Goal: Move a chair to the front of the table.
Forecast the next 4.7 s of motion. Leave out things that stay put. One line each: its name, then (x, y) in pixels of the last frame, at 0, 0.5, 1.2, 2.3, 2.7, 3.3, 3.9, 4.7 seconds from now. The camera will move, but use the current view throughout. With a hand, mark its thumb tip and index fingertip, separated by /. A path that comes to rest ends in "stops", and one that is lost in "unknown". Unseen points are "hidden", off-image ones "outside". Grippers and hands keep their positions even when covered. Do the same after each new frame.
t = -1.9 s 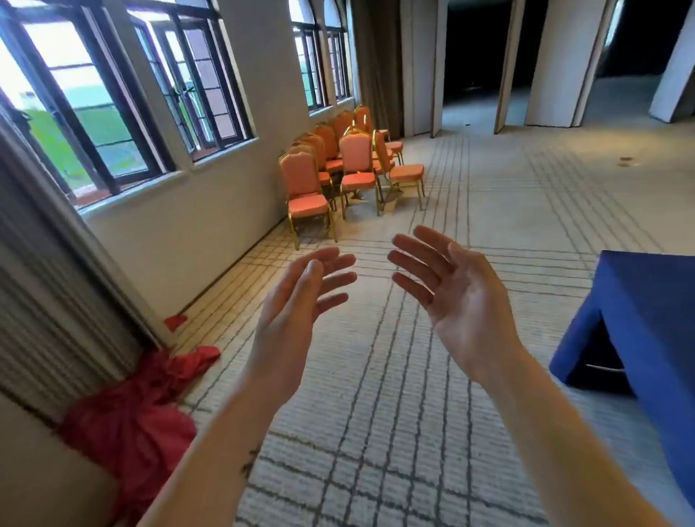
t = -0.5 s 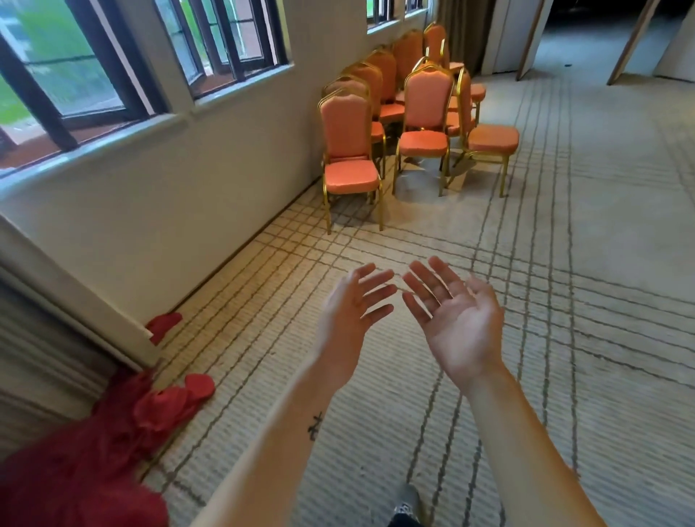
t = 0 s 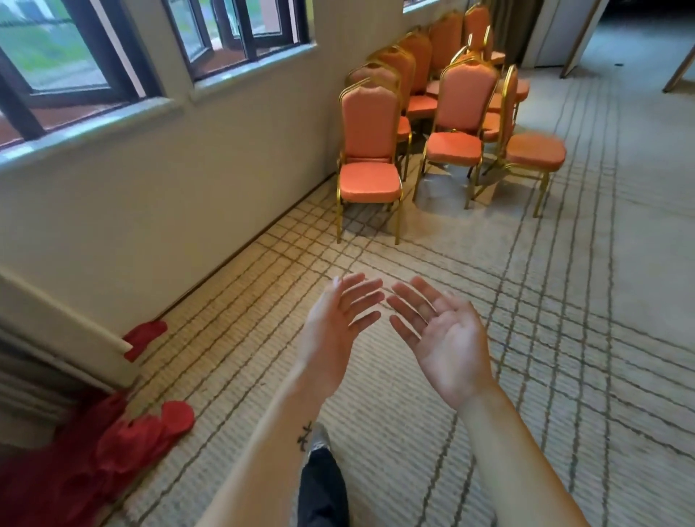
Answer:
left hand: (338, 277)/(366, 277) (295, 155)/(316, 161) (313, 98)/(326, 105) (333, 60)/(332, 62) (340, 48)/(346, 50) (357, 67)/(361, 70) (361, 70)/(364, 73) (364, 63)/(367, 67)
right hand: (443, 290)/(411, 279) (364, 163)/(350, 162) (355, 96)/(345, 99) (360, 69)/(354, 67) (364, 58)/(358, 58) (369, 75)/(368, 79) (367, 80)/(365, 81) (366, 77)/(367, 74)

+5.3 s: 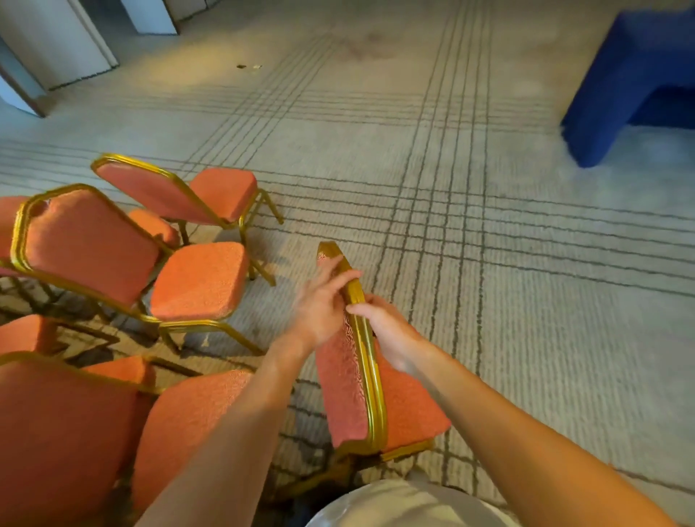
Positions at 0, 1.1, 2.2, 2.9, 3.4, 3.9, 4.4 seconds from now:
orange banquet chair with gold frame: (375, 375) (356, 356) (413, 327) (432, 320) (447, 320) (451, 309) (475, 282)
left hand: (347, 296)/(361, 275) (333, 261)/(342, 243) (413, 229)/(401, 228) (449, 220)/(432, 220) (467, 202)/(447, 207) (476, 193)/(455, 196) (515, 168)/(495, 170)
right hand: (346, 309)/(343, 305) (334, 278)/(339, 283) (427, 235)/(438, 235) (479, 227)/(490, 232) (492, 217)/(504, 221) (498, 198)/(512, 208) (542, 172)/(556, 180)

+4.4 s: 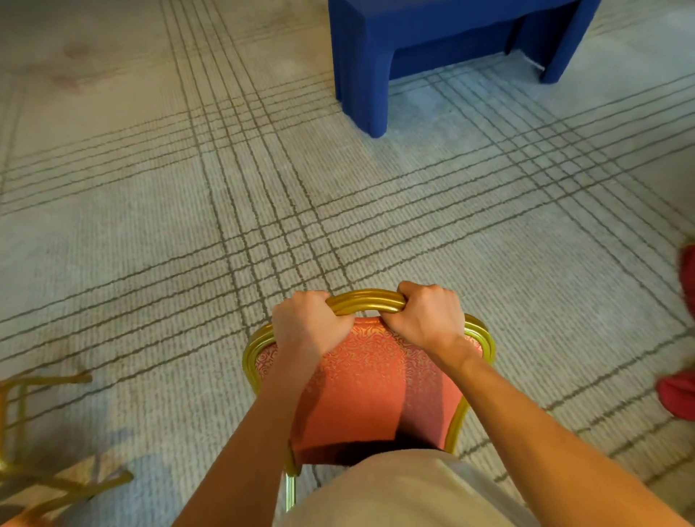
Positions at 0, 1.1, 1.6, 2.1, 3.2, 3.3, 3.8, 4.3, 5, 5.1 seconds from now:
orange banquet chair with gold frame: (371, 386) (408, 153) (445, 98) (454, 42) outside outside outside outside outside outside
left hand: (352, 310)/(327, 320) (401, 99)/(384, 94) (440, 53)/(428, 41) (450, 0)/outside outside outside outside outside outside outside
right hand: (387, 306)/(410, 313) (440, 98)/(456, 105) (468, 41)/(481, 56) outside/(485, 3) outside outside outside outside outside outside

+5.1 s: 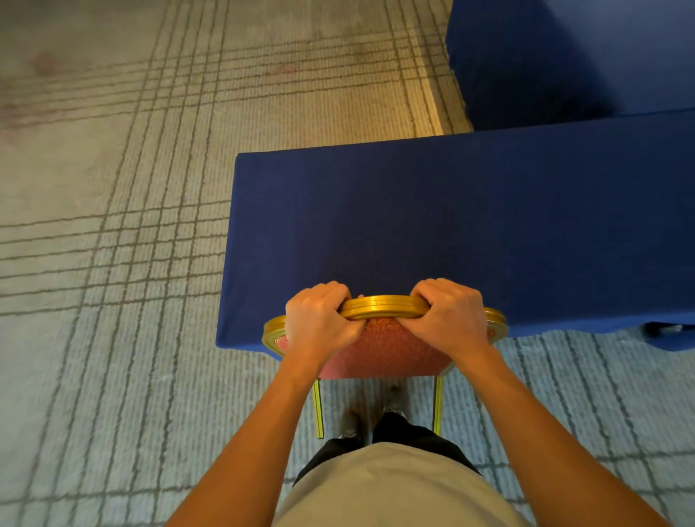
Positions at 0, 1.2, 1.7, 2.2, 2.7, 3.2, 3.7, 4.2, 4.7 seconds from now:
orange banquet chair with gold frame: (383, 348) (384, 470) (387, 511) outside outside (393, 524) (383, 484) (377, 417) (375, 360)
left hand: (359, 296)/(343, 312) (376, 493)/(367, 470) outside outside outside outside outside/(372, 526) (351, 436)/(364, 431) (342, 353)/(357, 353)
right hand: (394, 298)/(418, 305) (398, 494)/(400, 462) outside outside outside outside outside (411, 440)/(403, 428) (400, 360)/(394, 351)

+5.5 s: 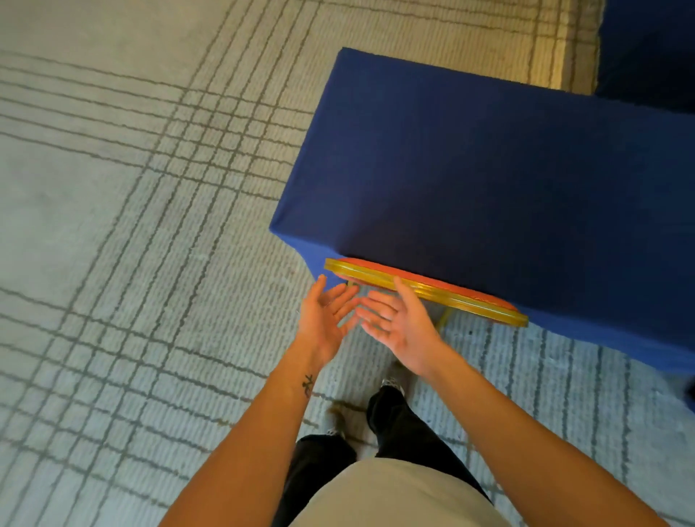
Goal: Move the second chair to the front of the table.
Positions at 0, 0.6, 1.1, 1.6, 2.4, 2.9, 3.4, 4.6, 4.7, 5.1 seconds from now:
left hand: (326, 278)/(349, 287) outside/(60, 352) outside outside outside outside outside outside outside outside
right hand: (393, 280)/(369, 295) (125, 327)/(112, 336) outside outside outside outside outside outside outside outside

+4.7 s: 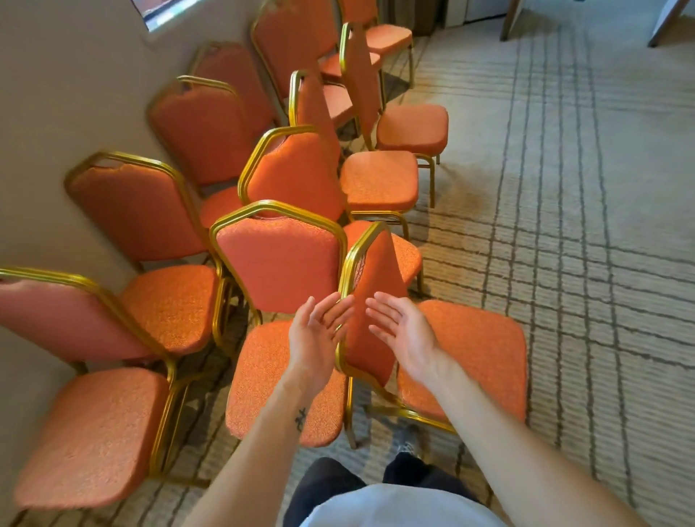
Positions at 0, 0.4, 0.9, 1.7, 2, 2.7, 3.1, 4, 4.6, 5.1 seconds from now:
orange banquet chair with gold frame: (429, 342) (429, 342) (429, 345) (484, 358) (525, 362) (548, 358) (547, 346) (585, 387) (588, 384) (632, 417)
left hand: (317, 299)/(342, 298) (316, 263)/(338, 266) (321, 245)/(345, 258) (472, 242)/(491, 258) (586, 252)/(607, 267) (681, 260)/outside (641, 239)/(646, 237) outside outside outside
right hand: (388, 297)/(372, 295) (371, 268)/(359, 267) (371, 272)/(361, 271) (528, 284)/(519, 269) (635, 298)/(633, 275) (687, 287)/outside (669, 258)/(690, 254) outside outside outside

